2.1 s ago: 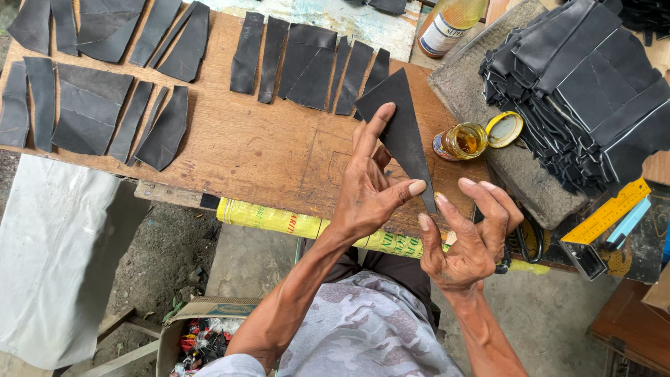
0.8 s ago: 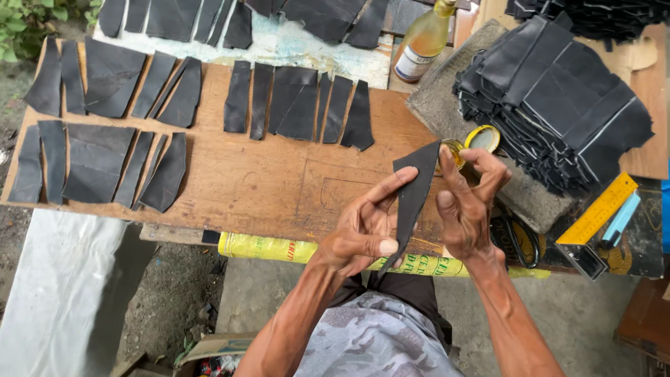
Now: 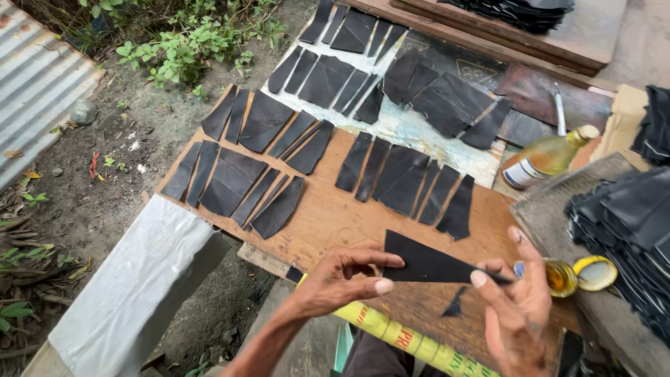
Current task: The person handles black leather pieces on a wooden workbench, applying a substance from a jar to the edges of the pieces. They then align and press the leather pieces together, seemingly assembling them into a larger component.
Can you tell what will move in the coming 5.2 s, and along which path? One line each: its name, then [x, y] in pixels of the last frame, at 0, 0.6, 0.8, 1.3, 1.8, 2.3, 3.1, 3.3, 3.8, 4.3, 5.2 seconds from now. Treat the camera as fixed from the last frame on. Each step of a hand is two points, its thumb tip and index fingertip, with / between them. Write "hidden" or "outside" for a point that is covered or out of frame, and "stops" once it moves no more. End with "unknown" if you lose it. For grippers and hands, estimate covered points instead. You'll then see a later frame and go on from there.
triangular black leather piece: [429, 262] [392, 24] [387, 29] [391, 30] [395, 41] [398, 34] hidden hidden hidden hidden hidden
small glass glue jar: [553, 279] [553, 279] [553, 279] [553, 279] [553, 279] [553, 279] [553, 279] [553, 279] [539, 262] [529, 262] [530, 311]
yellow jar lid: [595, 273] [595, 273] [595, 273] [595, 273] [595, 273] [595, 273] [595, 273] [595, 273] [582, 262] [560, 259] [554, 294]
left hand: [392, 288]/[404, 263] [377, 13]/[384, 30] [368, 22]/[373, 32] [380, 19]/[377, 40] [389, 25]/[383, 54] [395, 18]/[384, 45] [385, 61]/[391, 62] [421, 202]/[434, 187] [531, 279]/[541, 239] [534, 283]/[530, 242] [538, 320]/[557, 312]
right hand: [480, 276]/[513, 229] [485, 275]/[470, 265] [486, 298]/[480, 275] [473, 291]/[471, 272] [467, 300]/[472, 275] [468, 306]/[471, 280] [451, 314]/[475, 286] [537, 309]/[559, 293] [590, 272]/[587, 230] [576, 276]/[630, 248] [559, 285]/[555, 239]

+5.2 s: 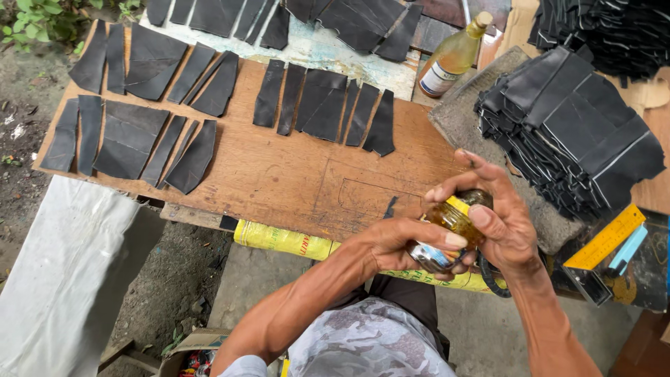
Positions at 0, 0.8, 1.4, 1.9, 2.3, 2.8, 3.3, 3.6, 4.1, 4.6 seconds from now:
small glass glue jar: [444, 232] [448, 205] [448, 233] [441, 225] [455, 242] [445, 207] [445, 217] [420, 234] [361, 254] [327, 283]
yellow jar lid: [466, 207] [456, 187] [459, 217] [452, 211] [465, 220] [452, 195] [456, 198] [436, 215] [376, 221] [347, 252]
left hand: [450, 240]/[472, 223] [453, 219]/[441, 174] [468, 263]/[466, 208] [447, 248]/[442, 212] [469, 271]/[476, 244] [452, 228]/[439, 180] [451, 239]/[442, 183] [429, 264]/[443, 212] [389, 269]/[384, 214] [359, 297]/[354, 238]
right hand: [467, 199]/[461, 151] [464, 200]/[475, 186] [474, 249]/[486, 225] [476, 235]/[471, 220] [480, 249]/[477, 221] [447, 220]/[476, 185] [464, 229]/[472, 215] [468, 258]/[461, 229] [402, 266]/[401, 237] [388, 316]/[372, 281]

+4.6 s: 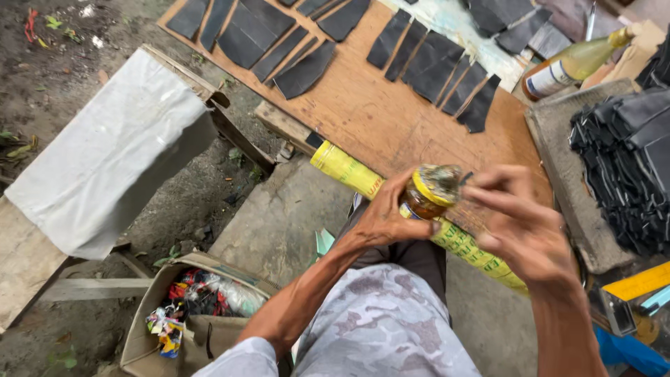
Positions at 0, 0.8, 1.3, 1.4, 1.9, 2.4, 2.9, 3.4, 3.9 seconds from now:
small glass glue jar: [424, 199] [427, 134] [454, 132] [424, 113] [474, 174] [491, 186] [498, 182] [512, 184] [511, 192]
yellow jar lid: [438, 184] [438, 118] [469, 119] [434, 99] [490, 166] [509, 172] [513, 168] [538, 170] [530, 178]
left hand: [436, 228]/[443, 177] [455, 156]/[446, 114] [460, 143]/[456, 90] [449, 141]/[439, 89] [469, 189]/[478, 136] [500, 218]/[509, 176] [501, 202]/[510, 153] [532, 221]/[538, 149] [514, 208]/[527, 152]
right hand: [484, 239]/[481, 202] [489, 214]/[494, 163] [577, 164]/[486, 144] [580, 161]/[485, 145] [498, 216]/[493, 180] [509, 211]/[518, 183] [520, 204]/[537, 183] [549, 202]/[545, 162] [529, 201]/[548, 179]

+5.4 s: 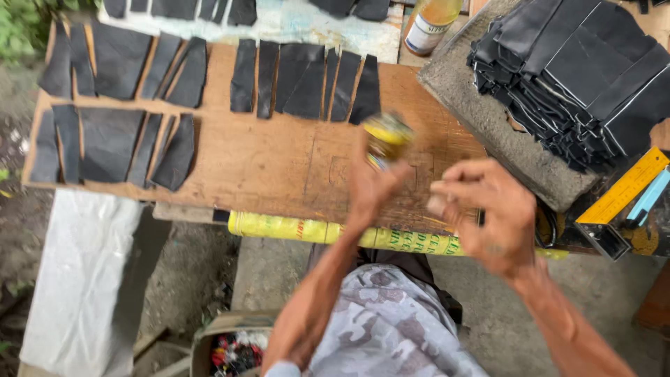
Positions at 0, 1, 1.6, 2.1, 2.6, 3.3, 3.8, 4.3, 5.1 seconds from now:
small glass glue jar: [384, 148] [403, 185] [374, 148] [434, 134] stops
yellow jar lid: [388, 129] [412, 163] [380, 131] [438, 124] [441, 125] [442, 127] [438, 126] [440, 128] [443, 130]
left hand: [411, 169]/[392, 127] [421, 214]/[428, 181] [391, 164]/[366, 115] [439, 144]/[430, 98] [439, 143]/[433, 98] [441, 145]/[437, 102] stops
right hand: [434, 195]/[440, 173] [440, 184]/[438, 170] [414, 211]/[381, 201] [466, 156]/[455, 119] [463, 112]/[459, 122] [465, 105]/[457, 106] [455, 127]/[447, 116] [459, 112]/[454, 112] [459, 115]/[454, 112]

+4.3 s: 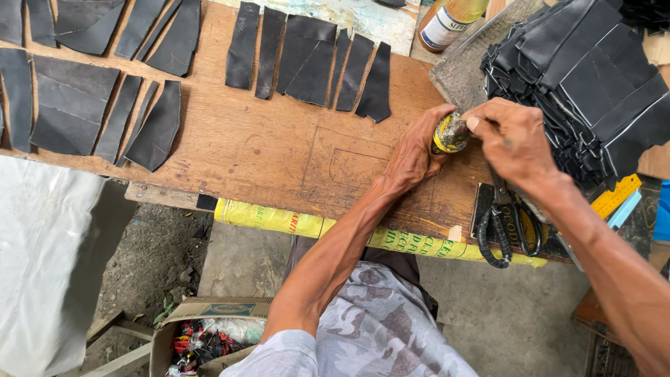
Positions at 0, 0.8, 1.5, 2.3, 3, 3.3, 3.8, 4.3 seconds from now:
small glass glue jar: [444, 140] [445, 142] [447, 140] [447, 140] [452, 133] [445, 137] [444, 135] [458, 138]
yellow jar lid: [451, 132] [453, 134] [453, 129] [455, 131] [458, 125] [452, 127] [450, 126] [466, 130]
left hand: [446, 150]/[452, 105] [446, 153]/[452, 108] [451, 153]/[454, 105] [449, 153]/[455, 105] [457, 151]/[458, 102] [452, 149]/[457, 104] [450, 152]/[449, 103] [441, 165]/[447, 93]
right hand: [474, 119]/[468, 117] [471, 121]/[466, 117] [469, 141]/[463, 119] [478, 131]/[475, 129] [437, 178]/[422, 157] [463, 143]/[466, 125] [456, 148]/[461, 134] [476, 169]/[464, 153]

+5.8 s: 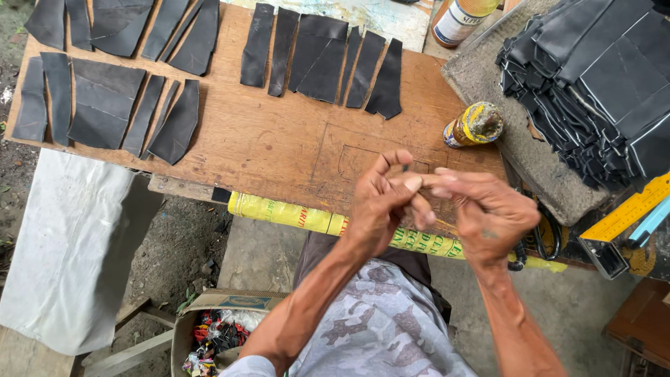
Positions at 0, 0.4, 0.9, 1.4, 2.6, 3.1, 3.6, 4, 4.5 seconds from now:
small glass glue jar: [466, 130] [466, 130] [466, 130] [484, 135] [487, 153] [499, 147] [482, 141] [468, 136] [481, 144]
left hand: [415, 179]/[411, 158] [429, 184]/[427, 172] [427, 157]/[460, 121] [452, 159]/[461, 133] [528, 75]/[509, 23] [525, 104]/[511, 53] [500, 156]/[494, 118] [470, 165]/[461, 148] [438, 97]/[464, 80]
right hand: [454, 182]/[445, 177] [465, 182]/[452, 174] [490, 147]/[526, 108] [465, 141]/[493, 104] [456, 144]/[483, 127] [463, 144]/[491, 127] [478, 134]/[488, 132] [459, 143]/[486, 129] [457, 140]/[483, 127]

